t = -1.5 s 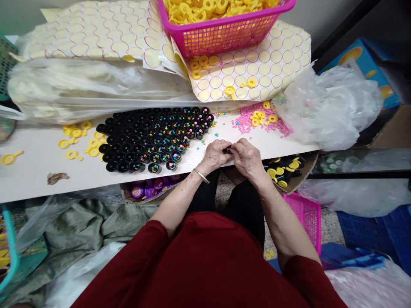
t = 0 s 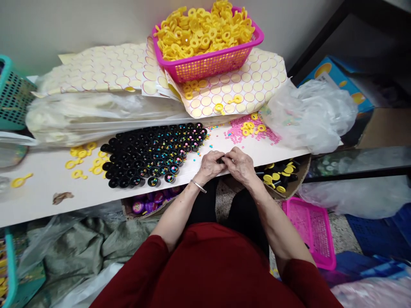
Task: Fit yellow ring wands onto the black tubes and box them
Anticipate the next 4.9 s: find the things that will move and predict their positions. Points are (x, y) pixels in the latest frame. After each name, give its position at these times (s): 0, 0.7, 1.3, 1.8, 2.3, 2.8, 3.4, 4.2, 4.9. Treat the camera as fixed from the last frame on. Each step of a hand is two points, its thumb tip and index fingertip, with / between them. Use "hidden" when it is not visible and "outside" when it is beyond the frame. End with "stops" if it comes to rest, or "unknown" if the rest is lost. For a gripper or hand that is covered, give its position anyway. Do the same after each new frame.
yellow ring wand: hidden hidden hidden hidden (252, 141) (243, 156) (225, 159) stops
left hand: (225, 163)/(227, 160) (227, 164)/(227, 159) (225, 163)/(227, 159) (226, 165)/(225, 157) (227, 165)/(226, 158) (227, 166)/(226, 157) (224, 163)/(225, 159) (220, 156)/(222, 158) (229, 152)/(223, 164)
right hand: (224, 157)/(223, 161) (227, 158)/(227, 162) (227, 159)/(224, 159) (244, 132)/(247, 134) (253, 141)/(253, 148) (245, 158)/(248, 158) (225, 163)/(223, 157) (222, 160)/(223, 157) (228, 153)/(225, 154)

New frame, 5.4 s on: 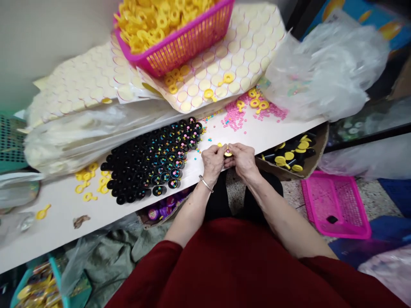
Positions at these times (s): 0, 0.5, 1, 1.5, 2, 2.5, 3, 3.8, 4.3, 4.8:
black tube: (228, 157) (226, 158) (226, 157) (243, 184) (260, 208) (263, 210) (259, 204) (256, 198) (254, 194) (252, 190)
yellow ring wand: (227, 153) (225, 155) (225, 154) (248, 180) (267, 209) (272, 212) (266, 206) (256, 197) (261, 195) (258, 190)
left hand: (226, 145)/(224, 156) (225, 143)/(223, 155) (226, 145)/(225, 156) (257, 194)/(252, 179) (273, 226)/(273, 206) (281, 227)/(274, 212) (273, 218)/(271, 204) (263, 209)/(260, 199) (269, 204)/(264, 194) (270, 201)/(261, 188)
right hand: (225, 144)/(226, 150) (224, 145)/(226, 151) (226, 145)/(228, 150) (258, 171)/(254, 177) (270, 205)/(259, 193) (272, 215)/(261, 196) (266, 217)/(259, 190) (252, 201)/(247, 193) (259, 201)/(250, 185) (262, 187)/(252, 188)

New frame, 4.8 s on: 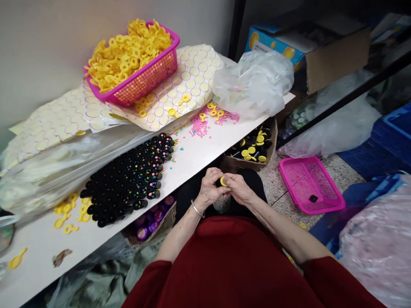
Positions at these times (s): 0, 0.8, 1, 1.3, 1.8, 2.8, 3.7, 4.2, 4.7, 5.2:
yellow ring wand: (223, 181) (229, 180) (232, 181) (228, 181) hidden hidden hidden hidden hidden hidden
yellow ring wand: hidden hidden hidden hidden hidden hidden hidden (210, 150) (205, 149) (200, 154)
left hand: (234, 188)/(227, 180) (239, 185)/(230, 177) (240, 188)/(232, 177) (239, 185)/(231, 178) (225, 178)/(225, 175) (170, 158)/(163, 151) (197, 157)/(194, 155) (204, 158)/(200, 153) (206, 158)/(204, 155) (204, 160)/(204, 156)
right hand: (223, 177)/(220, 181) (228, 180)/(220, 176) (233, 176)/(221, 177) (229, 174)/(225, 179) (219, 176)/(218, 173) (224, 143)/(220, 138) (218, 118)/(216, 112) (210, 152)/(209, 151) (203, 152)/(201, 146) (200, 157)/(197, 153)

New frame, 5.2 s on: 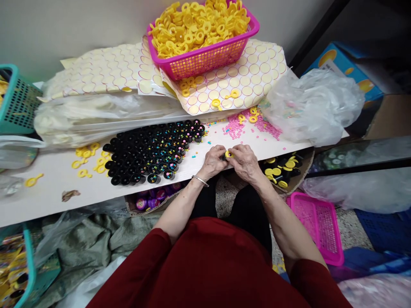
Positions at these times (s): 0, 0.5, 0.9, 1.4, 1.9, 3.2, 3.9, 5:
black tube: (225, 157) (227, 158) (227, 158) (226, 161) (228, 161) (251, 199) hidden hidden
yellow ring wand: (228, 154) (228, 154) (233, 156) (230, 157) (230, 156) (256, 198) (280, 175) hidden
left hand: (228, 161)/(230, 157) (225, 151)/(228, 153) (229, 151)/(231, 155) (229, 152)/(230, 153) (228, 151)/(230, 153) (261, 205)/(262, 199) (253, 190)/(259, 176) (203, 136)/(199, 135)
right hand: (228, 157)/(225, 152) (227, 156)/(225, 153) (240, 156)/(241, 157) (230, 149)/(228, 155) (233, 149)/(231, 158) (262, 201)/(252, 182) (273, 175)/(274, 171) (283, 146)/(283, 142)

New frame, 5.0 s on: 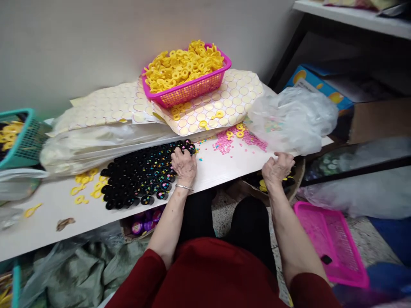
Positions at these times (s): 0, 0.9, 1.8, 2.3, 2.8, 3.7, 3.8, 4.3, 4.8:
black tube: hidden (216, 165) (215, 171) (217, 171) (214, 173) (218, 175) (217, 174) (216, 176) (217, 183)
yellow ring wand: hidden hidden (230, 168) (231, 166) (214, 170) (218, 172) (218, 171) (215, 170) (220, 179)
left hand: (195, 155)/(191, 154) (220, 168)/(217, 164) (218, 176)/(218, 169) (222, 176)/(219, 170) (216, 174)/(217, 171) (216, 163)/(217, 169) (216, 163)/(217, 169) (217, 165)/(213, 162) (227, 186)/(222, 176)
right hand: (272, 158)/(272, 154) (241, 133)/(242, 133) (232, 173)/(227, 162) (228, 168)/(231, 167) (215, 172)/(214, 169) (217, 162)/(216, 167) (217, 162)/(216, 167) (218, 163)/(217, 168) (229, 180)/(227, 184)

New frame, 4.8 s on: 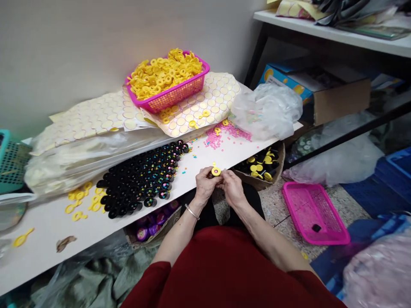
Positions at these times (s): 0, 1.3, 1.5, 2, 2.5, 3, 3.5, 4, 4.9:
black tube: (213, 175) (227, 191) (227, 186) (228, 185) hidden hidden hidden hidden hidden
yellow ring wand: (216, 170) (232, 189) (233, 186) (232, 182) hidden hidden hidden hidden hidden
black tube: (186, 148) (186, 148) (186, 148) (186, 148) hidden hidden hidden (208, 162) (205, 164)
left hand: (223, 175)/(217, 168) (238, 193)/(237, 196) (238, 192)/(237, 190) (239, 189)/(239, 185) (189, 151)/(188, 149) (189, 149)/(185, 147) (191, 151)/(187, 148) (209, 166)/(210, 162) (202, 161)/(204, 162)
right hand: (223, 168)/(222, 174) (233, 194)/(222, 185) (231, 184)/(222, 180) (229, 185)/(224, 177) (258, 152)/(263, 149) (217, 130)/(221, 132) (217, 128)/(219, 129) (215, 128)/(218, 126) (205, 165)/(205, 161)

